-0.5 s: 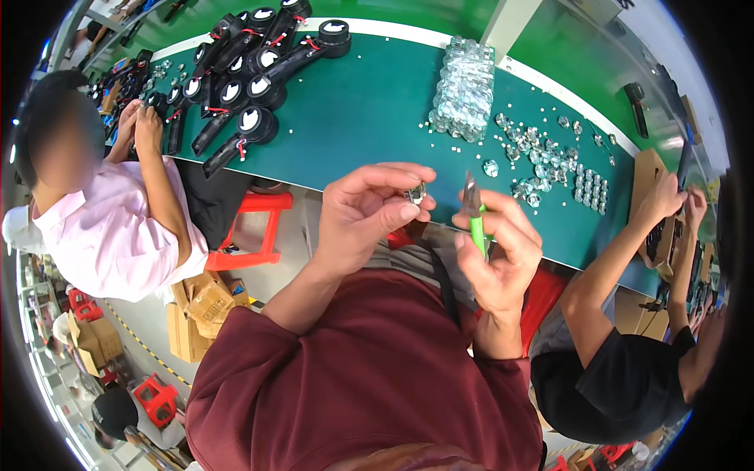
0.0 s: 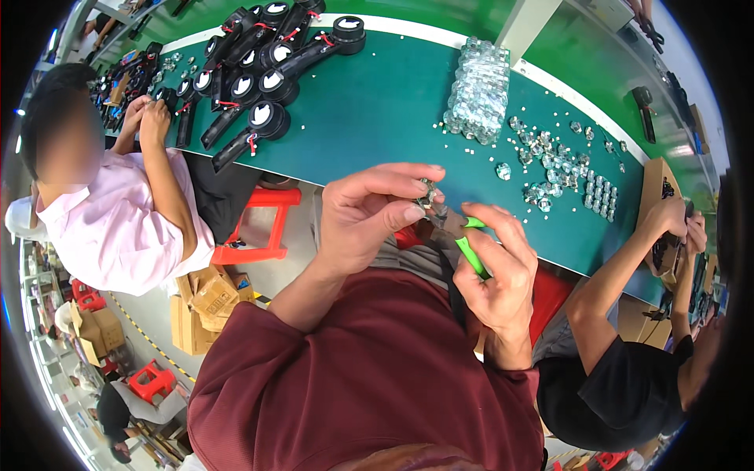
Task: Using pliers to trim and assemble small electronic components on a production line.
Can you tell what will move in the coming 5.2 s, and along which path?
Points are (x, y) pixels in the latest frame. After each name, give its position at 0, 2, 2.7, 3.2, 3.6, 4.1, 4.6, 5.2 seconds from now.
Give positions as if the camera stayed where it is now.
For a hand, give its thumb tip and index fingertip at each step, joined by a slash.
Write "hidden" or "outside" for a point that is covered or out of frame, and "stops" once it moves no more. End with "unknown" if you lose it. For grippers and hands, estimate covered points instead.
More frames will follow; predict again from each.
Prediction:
green-handled cutting pliers: (459, 232) (543, 235) (488, 202) (477, 194) (475, 192) (475, 195) (497, 195) (544, 233)
small round metal component: (426, 195) (387, 177) (388, 177) (298, 97) hidden hidden hidden hidden
left hand: (415, 214)/(420, 190) (377, 191)/(380, 169) (390, 196)/(377, 167) (299, 101)/(285, 89) (205, 53)/(201, 50) (197, 59)/(197, 56) (325, 29)/(324, 20) (491, 179)/(499, 162)
right hand: (469, 259)/(466, 235) (521, 253)/(527, 244) (492, 224)/(492, 210) (480, 216)/(484, 200) (481, 215)/(484, 202) (478, 219)/(483, 207) (490, 221)/(497, 199) (529, 247)/(537, 224)

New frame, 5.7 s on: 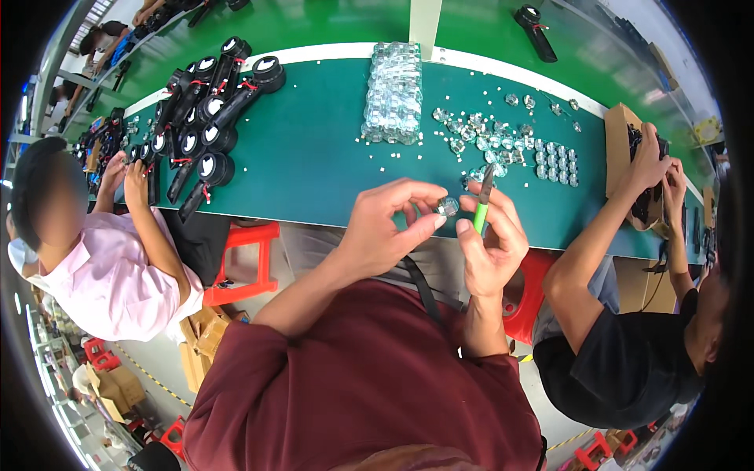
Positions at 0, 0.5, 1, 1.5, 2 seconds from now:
green-handled cutting pliers: (483, 203) (438, 185) (438, 184) (450, 187) (422, 205)
small round metal component: (448, 206) (413, 200) (415, 205) (377, 197) (355, 187)
left hand: (436, 216)/(438, 194) (405, 202)/(406, 197) (410, 216)/(409, 199) (383, 210)/(386, 189) (360, 196)/(363, 170)
right hand: (463, 223)/(465, 199) (423, 209)/(424, 195) (425, 202)/(425, 197) (432, 209)/(432, 210) (411, 230)/(405, 217)

